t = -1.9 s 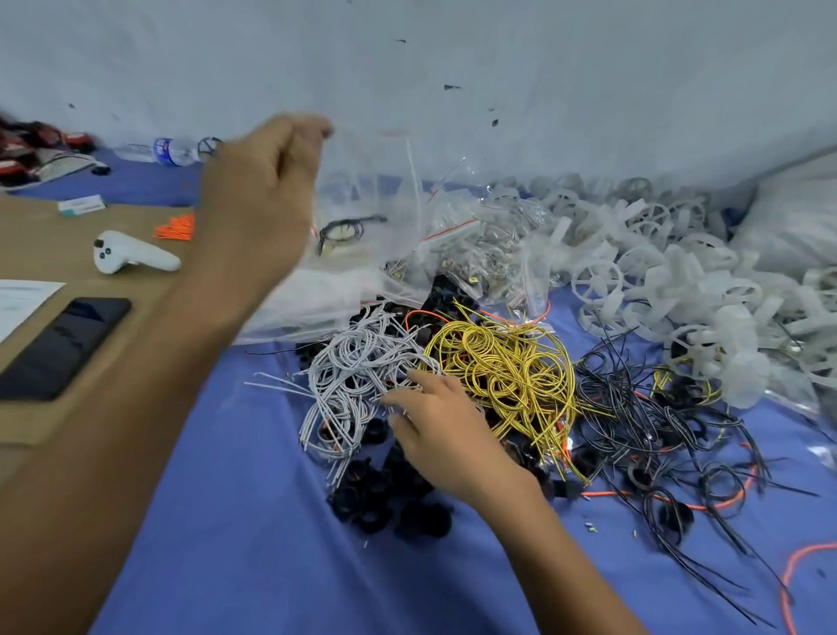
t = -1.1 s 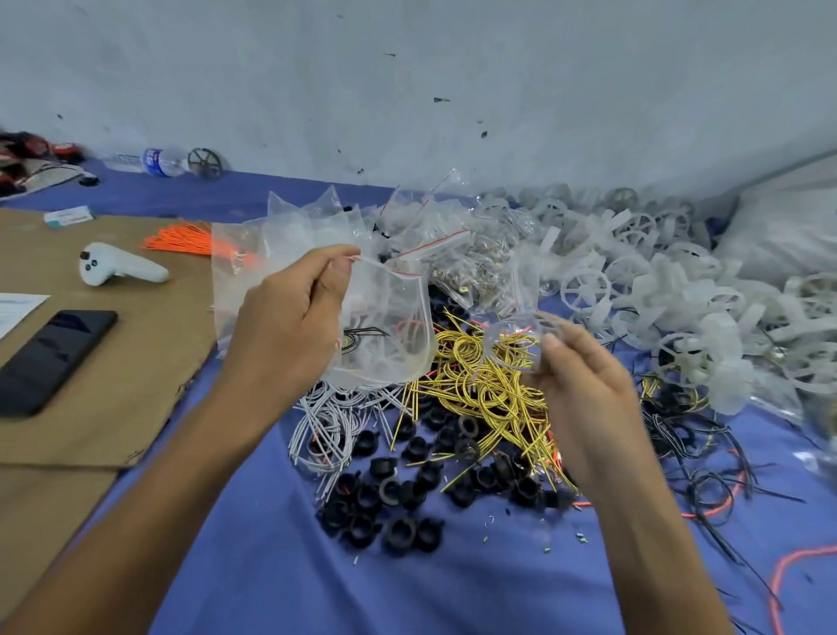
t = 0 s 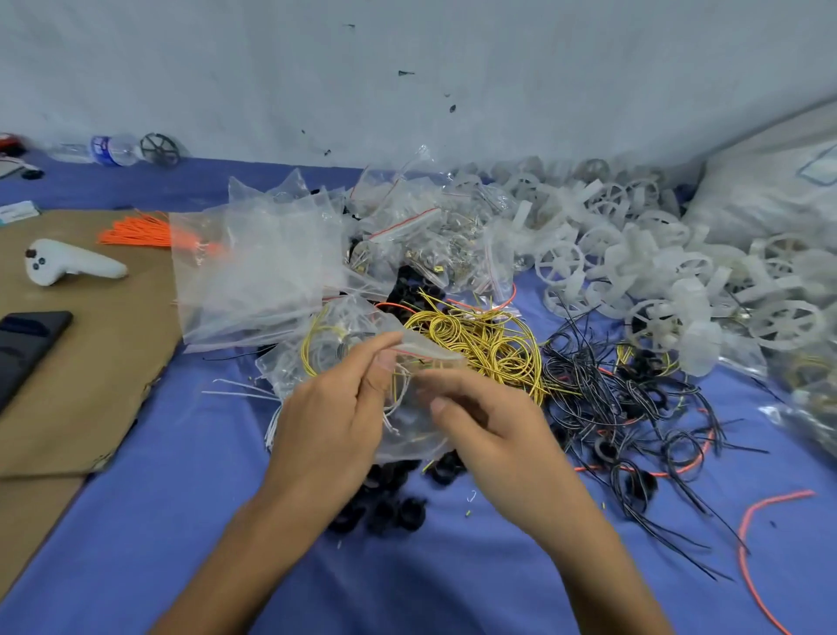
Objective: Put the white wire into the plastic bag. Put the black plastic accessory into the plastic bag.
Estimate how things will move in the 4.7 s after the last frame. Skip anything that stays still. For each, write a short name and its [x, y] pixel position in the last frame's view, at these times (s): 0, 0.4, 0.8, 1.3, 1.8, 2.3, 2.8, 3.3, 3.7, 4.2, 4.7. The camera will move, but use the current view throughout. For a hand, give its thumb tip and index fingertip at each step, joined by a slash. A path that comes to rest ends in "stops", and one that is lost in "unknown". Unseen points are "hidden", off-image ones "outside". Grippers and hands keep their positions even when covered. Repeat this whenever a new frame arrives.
clear zip bag: [360, 360] [393, 377] [392, 381] [395, 375] [400, 372] [380, 375] [370, 362] [357, 359] [368, 362] [366, 366] [372, 350]
coiled white wire: [382, 386] [396, 393] [398, 392] [401, 390] [405, 388] hidden hidden hidden hidden hidden hidden
black plastic ring: hidden [487, 462] [481, 481] hidden hidden hidden hidden hidden hidden hidden hidden
white plastic wheel: [693, 335] [693, 335] [693, 335] [693, 335] [685, 320] [696, 332] [475, 368] [438, 394] [447, 408] [360, 365] hidden
left hand: [389, 354]/[401, 326] [400, 345]/[413, 324] [406, 354]/[419, 331] [398, 353]/[412, 323] [401, 363]/[422, 332] [433, 395]/[436, 358] [418, 342]/[430, 323] [403, 332]/[416, 308] [438, 369]/[446, 332] [459, 388]/[479, 338] [389, 327]/[406, 295]
right hand: [441, 399]/[412, 379] [473, 463]/[465, 447] [492, 484]/[489, 481] [545, 368]/[529, 358] [669, 319]/[669, 307] [710, 276]/[700, 258] [493, 340]/[470, 321] [455, 368]/[451, 376] [423, 409]/[446, 405] [410, 435]/[394, 425] [375, 404]/[365, 405]

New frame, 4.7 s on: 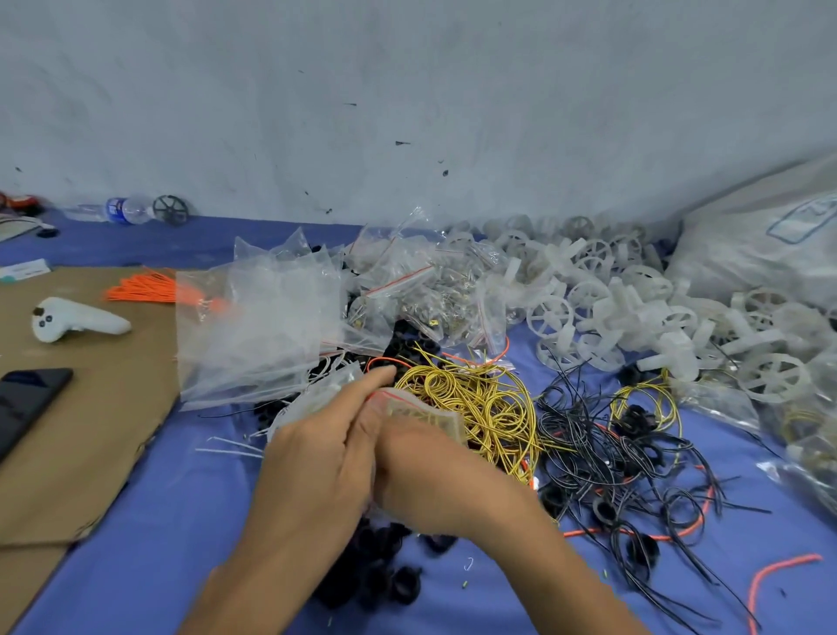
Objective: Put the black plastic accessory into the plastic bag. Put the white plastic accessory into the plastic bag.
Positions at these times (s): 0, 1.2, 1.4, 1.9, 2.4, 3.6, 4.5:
clear zip bag: [366, 412] [371, 425] [373, 423] [393, 433] [405, 443] [371, 442] [456, 556]
white plastic wheel: hidden hidden hidden hidden hidden [341, 488] [454, 580]
small bag of metal parts: hidden [442, 241] [505, 267] [548, 284] [416, 413] [364, 428] [476, 583]
left hand: [382, 393]/[398, 360] [382, 376]/[409, 362] [372, 377]/[390, 344] [374, 377]/[392, 352] [394, 376]/[410, 348] [307, 472]/[308, 460] [415, 487]/[416, 472]
right hand: [368, 467]/[359, 468] [452, 244]/[439, 230] [530, 277]/[503, 255] [583, 294]/[539, 271] [397, 456]/[375, 452] [455, 389]/[428, 381] [418, 493]/[420, 478]

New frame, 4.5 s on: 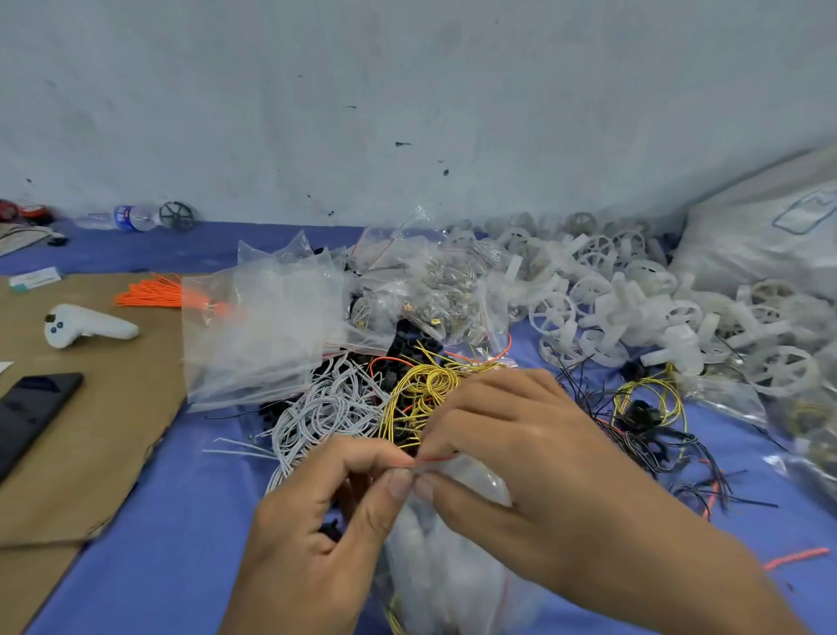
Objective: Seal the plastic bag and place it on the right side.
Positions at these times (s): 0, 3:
left hand: [410, 483]/[412, 468] [475, 511]/[455, 500]
right hand: [413, 488]/[416, 474] [627, 490]/[616, 472]

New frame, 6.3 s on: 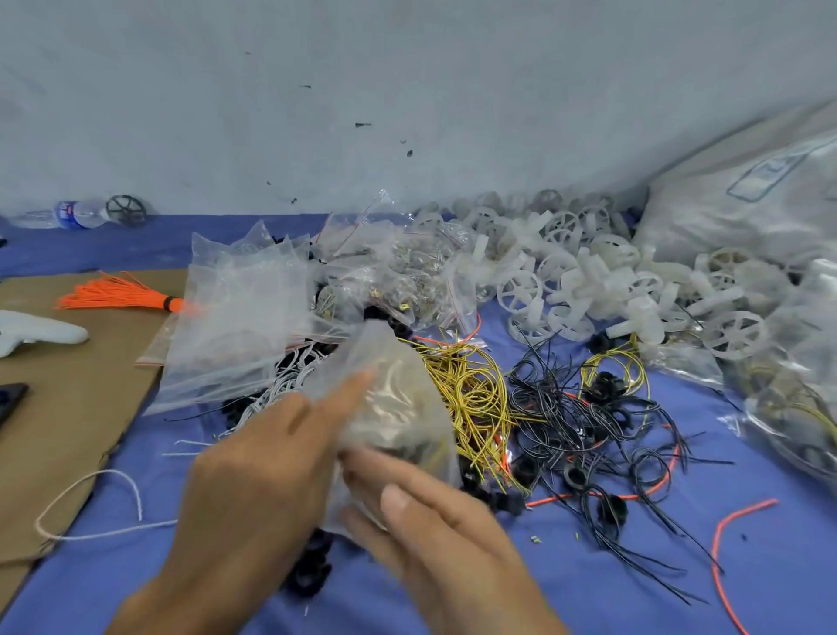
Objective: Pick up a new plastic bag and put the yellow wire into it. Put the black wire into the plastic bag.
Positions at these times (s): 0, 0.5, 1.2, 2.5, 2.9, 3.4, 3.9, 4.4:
clear zip bag: [386, 412] [379, 403] [398, 403] [406, 404] [438, 403] [441, 410] [442, 408] [436, 415]
coiled yellow wire: hidden [468, 380] [487, 367] [397, 397] [412, 391] [429, 383] stops
coiled white wire: hidden hidden hidden hidden hidden hidden [288, 391] [266, 385]
left hand: [316, 436]/[364, 362] [343, 391]/[342, 334] [393, 407]/[383, 355] [477, 515]/[500, 478] [417, 515]/[459, 466] [390, 443]/[408, 421] [290, 408]/[287, 378] [281, 379]/[273, 390]
right hand: [382, 497]/[348, 467] [457, 400]/[465, 398] [513, 359]/[508, 374] [431, 429]/[412, 408] unknown

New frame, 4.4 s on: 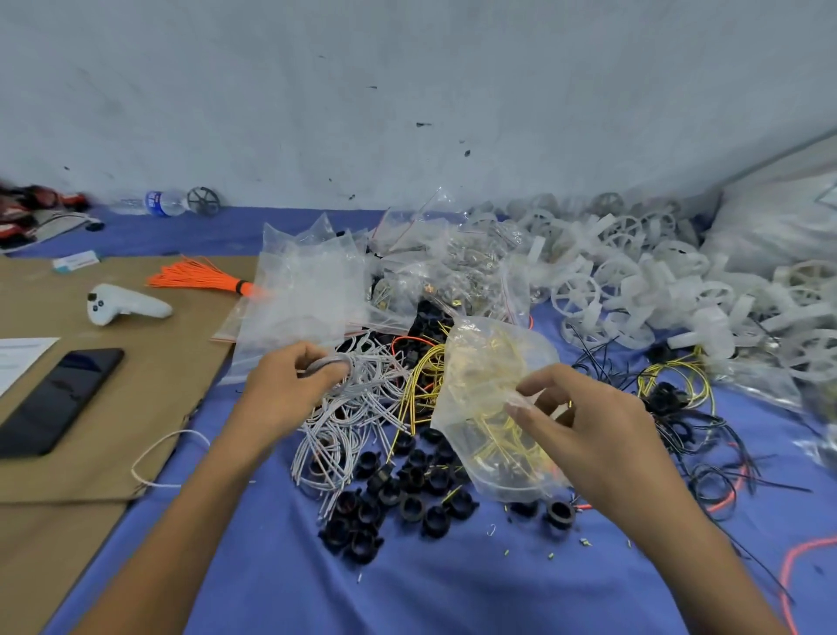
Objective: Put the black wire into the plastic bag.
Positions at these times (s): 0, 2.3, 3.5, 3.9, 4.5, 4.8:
clear zip bag: [494, 406] [448, 380] [481, 383] [480, 385] [477, 374] [488, 383]
coiled yellow wire: [490, 380] hidden [475, 376] [472, 365] [460, 357] [466, 358]
coiled white wire: [330, 367] hidden [482, 367] hidden hidden hidden
coiled black wire: hidden [694, 412] [495, 494] [474, 431] [450, 362] [460, 364]
left hand: [343, 362]/[335, 371] [453, 449]/[433, 442] [417, 469]/[481, 406] [420, 491]/[477, 414] [450, 474]/[485, 395] [453, 444]/[481, 363]
right hand: [506, 411]/[520, 405] [718, 418]/[709, 410] [490, 454]/[471, 431] unknown

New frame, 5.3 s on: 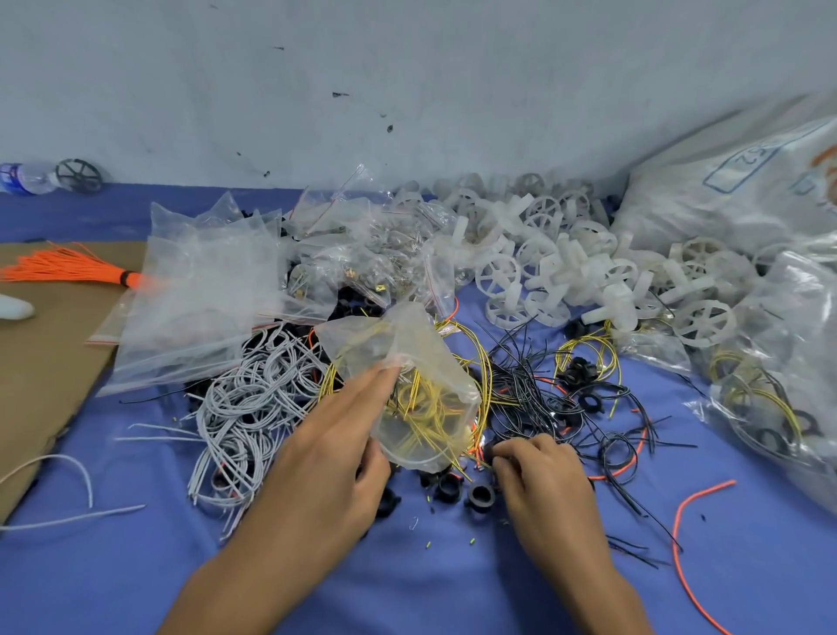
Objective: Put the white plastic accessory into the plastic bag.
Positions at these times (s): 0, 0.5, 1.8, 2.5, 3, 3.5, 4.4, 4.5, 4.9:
clear zip bag: [405, 382] [399, 377] [407, 381] [406, 385] [412, 385] [406, 388] [384, 364] [383, 365] [391, 390]
black plastic ring: [497, 453] [445, 423] hidden hidden hidden hidden hidden hidden hidden
white plastic wheel: hidden hidden hidden [542, 286] [585, 489] [507, 493] [381, 358] [377, 359] [377, 376]
white plastic wheel: hidden hidden [589, 237] hidden hidden [368, 367] [341, 340] stops
left hand: [372, 448]/[400, 364] [374, 462]/[408, 367] [388, 508]/[426, 388] [384, 512]/[424, 392] [394, 462]/[428, 361] [397, 462]/[430, 354] [372, 481]/[413, 365] [377, 477]/[417, 362] [365, 504]/[415, 411]
right hand: [497, 457]/[489, 455] [417, 479]/[424, 382] [579, 236]/[592, 225] [544, 260]/[538, 277] [598, 417]/[553, 452] [526, 422]/[480, 444] [376, 387]/[378, 401] [377, 391]/[378, 404] [496, 437]/[476, 424]

